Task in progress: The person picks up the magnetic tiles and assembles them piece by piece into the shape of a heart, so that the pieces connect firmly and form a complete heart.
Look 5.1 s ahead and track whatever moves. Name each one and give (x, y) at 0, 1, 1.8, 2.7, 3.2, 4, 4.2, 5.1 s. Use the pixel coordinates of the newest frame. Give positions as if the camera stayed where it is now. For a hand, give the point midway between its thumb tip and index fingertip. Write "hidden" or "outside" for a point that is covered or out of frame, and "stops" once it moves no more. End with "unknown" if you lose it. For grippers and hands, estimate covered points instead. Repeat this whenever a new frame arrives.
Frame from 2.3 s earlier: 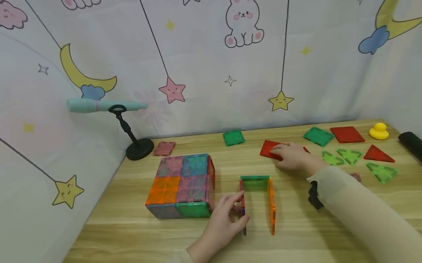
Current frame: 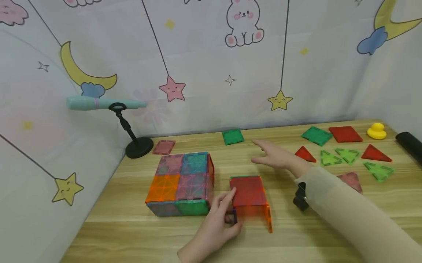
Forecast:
green square magnetic tile: (233, 137) (233, 136) (253, 160) (272, 164) (264, 193) (256, 216) stops
left hand: (235, 204) (236, 203) (237, 201) (240, 196) (239, 192) (240, 205) (240, 196) (149, 150)
right hand: (247, 150) (239, 146) (249, 159) (267, 156) (257, 180) (250, 208) (251, 201) (259, 188)

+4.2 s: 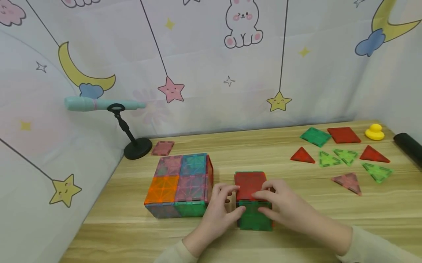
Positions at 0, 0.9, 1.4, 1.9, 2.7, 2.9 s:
pink square magnetic tile: (163, 148) (163, 148) (163, 148) (166, 149) (133, 155) (148, 149)
left hand: (240, 198) (148, 151) (150, 159) (160, 157) (132, 158) (147, 154)
right hand: (250, 202) (258, 189) (270, 174) (270, 176) (267, 177) (268, 174)

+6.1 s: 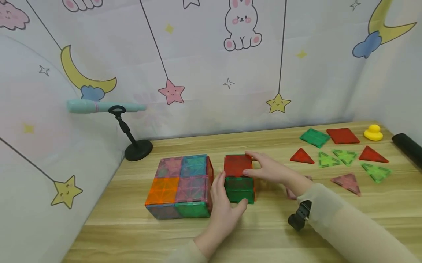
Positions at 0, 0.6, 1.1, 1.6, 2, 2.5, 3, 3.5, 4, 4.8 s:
red square magnetic tile: (238, 165) (243, 167) (247, 173) (255, 183) (259, 187) (262, 191) (262, 192) (263, 195) (261, 197) (252, 181)
green square magnetic tile: (239, 189) (246, 192) (245, 197) (242, 200) (242, 201) (244, 202) (244, 202) (244, 202) (241, 204) (234, 203)
small orange, green and purple tile assembly: (239, 178) (245, 180) (247, 185) (259, 193) (261, 194) (262, 193) (259, 189) (258, 188) (255, 186) (237, 181)
left hand: (231, 183) (234, 180) (239, 180) (239, 191) (242, 194) (244, 197) (244, 197) (244, 193) (243, 191) (215, 178)
right hand: (240, 161) (248, 163) (251, 165) (264, 180) (265, 183) (268, 184) (266, 178) (267, 172) (264, 170) (240, 177)

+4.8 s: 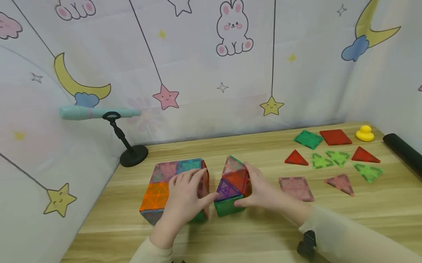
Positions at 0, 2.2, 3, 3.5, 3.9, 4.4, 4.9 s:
green square magnetic tile: (229, 206) (216, 185) stops
small orange, green and purple tile assembly: (232, 184) (214, 171) stops
pink square magnetic tile: (296, 189) (259, 195) (258, 195) (261, 188) (259, 176) stops
large multicolored magnetic tile box: (173, 190) (175, 179) stops
red triangle magnetic tile: (296, 159) (296, 159) (285, 164) (285, 167) (290, 175) (275, 202) (257, 216)
light green triangle magnetic tile: (321, 161) (321, 161) (299, 163) (300, 166) (305, 174) (286, 196) (268, 200)
left hand: (210, 181) (250, 211) (248, 209) (252, 202) (257, 191) (264, 194) (256, 196)
right hand: (235, 180) (320, 169) (291, 163) (290, 166) (294, 174) (277, 194) (263, 195)

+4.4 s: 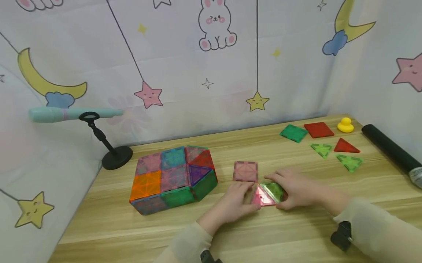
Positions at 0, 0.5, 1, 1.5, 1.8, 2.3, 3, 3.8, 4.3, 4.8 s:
red triangle magnetic tile: (262, 198) (245, 213) (221, 207) (229, 224) (237, 225) stops
light green triangle magnetic tile: (273, 191) (255, 197) (232, 194) (230, 198) (233, 199) stops
pink triangle magnetic tile: hidden hidden (245, 190) (232, 185) (229, 186) hidden hidden hidden hidden hidden
light green triangle magnetic tile: (321, 150) (321, 150) (318, 149) (317, 152) (317, 152) (326, 159) (310, 166) (294, 166) (278, 173) (272, 178)
light green triangle magnetic tile: (349, 162) (349, 162) (349, 162) (349, 162) (349, 162) (349, 162) (349, 162) (306, 172) (288, 179) (282, 187)
red triangle magnetic tile: (345, 146) (345, 146) (345, 146) (345, 146) (345, 146) (341, 146) (330, 153) (316, 163) (298, 173) (292, 183)
left hand: (252, 190) (244, 193) (222, 195) (233, 202) stops
right hand: (265, 189) (251, 192) (305, 155) (315, 159) (315, 159) (325, 158) unknown

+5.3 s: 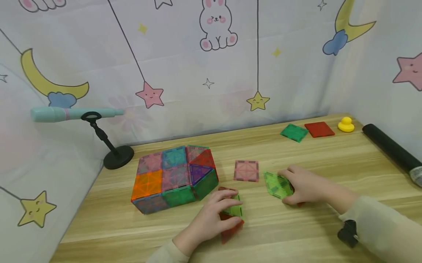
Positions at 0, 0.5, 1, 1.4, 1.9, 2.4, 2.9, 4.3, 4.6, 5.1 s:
light green triangle magnetic tile: (235, 208) (236, 215) (236, 218) (235, 215) (230, 212) (234, 204) (227, 202) stops
pink triangle magnetic tile: (228, 191) (226, 194) (231, 202) (229, 200) (226, 196) (228, 190) hidden hidden hidden hidden
light green triangle magnetic tile: (272, 180) (272, 180) (272, 181) (272, 181) (272, 181) (272, 181) (272, 181) (270, 180) (264, 186) (264, 191)
light green triangle magnetic tile: (282, 190) (282, 190) (284, 191) (284, 191) (284, 191) (284, 191) (284, 191) (280, 190) (274, 196) (267, 203)
red triangle magnetic tile: (298, 198) (299, 199) (301, 193) (301, 193) (301, 193) (301, 193) (301, 193) hidden (294, 211) (271, 226)
left hand: (238, 210) (240, 215) (226, 211) (224, 209) (221, 201) (222, 198) (225, 195) (225, 196) unknown
right hand: (274, 186) (273, 186) (247, 214) (240, 213) (235, 211) (234, 202) (228, 198) (273, 187) (264, 186) (257, 185)

